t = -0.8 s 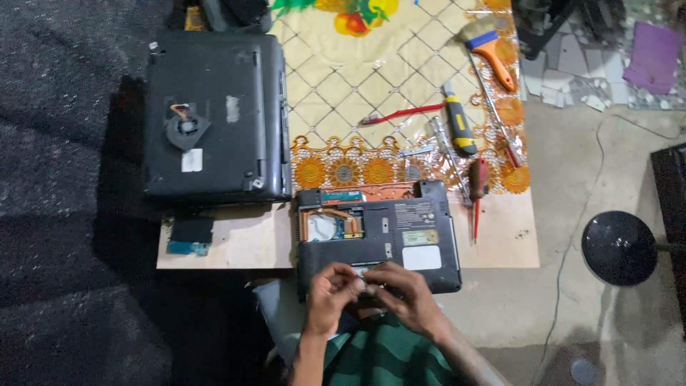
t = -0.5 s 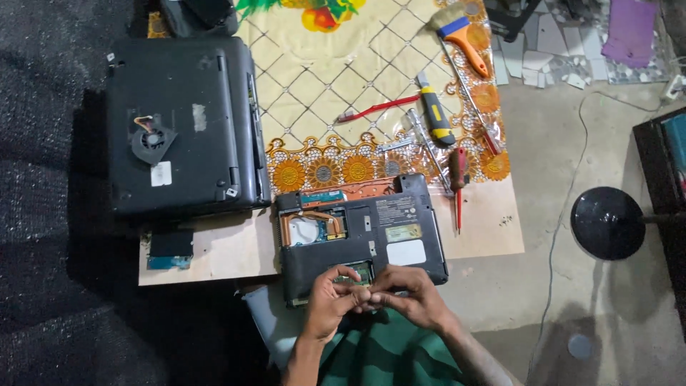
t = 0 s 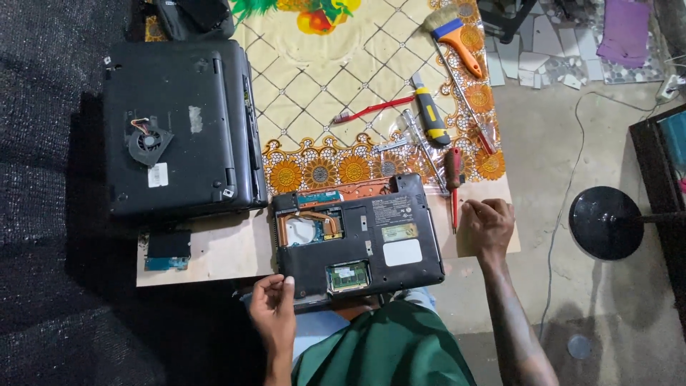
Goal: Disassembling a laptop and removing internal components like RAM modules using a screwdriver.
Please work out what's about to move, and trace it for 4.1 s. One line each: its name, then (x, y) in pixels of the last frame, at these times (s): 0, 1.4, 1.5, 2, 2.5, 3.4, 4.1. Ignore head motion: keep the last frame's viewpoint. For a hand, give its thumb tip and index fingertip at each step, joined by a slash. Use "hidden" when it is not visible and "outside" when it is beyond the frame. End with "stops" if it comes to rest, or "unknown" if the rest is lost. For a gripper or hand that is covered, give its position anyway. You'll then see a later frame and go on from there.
red screwdriver with dark red handle: (453, 179) (477, 122) (469, 112) (455, 106) (456, 112) stops
left hand: (289, 281)/(282, 279) (308, 297)/(305, 283) (313, 295)/(308, 282) (325, 290)/(323, 278) (339, 301)/(331, 283) (325, 305)/(320, 287) (323, 307)/(318, 287)
right hand: (466, 206)/(470, 200) (464, 103)/(466, 104) (456, 99)/(464, 85) (446, 98)/(455, 95) (453, 183)/(456, 178) (381, 150)/(388, 152) (386, 143)/(384, 143)

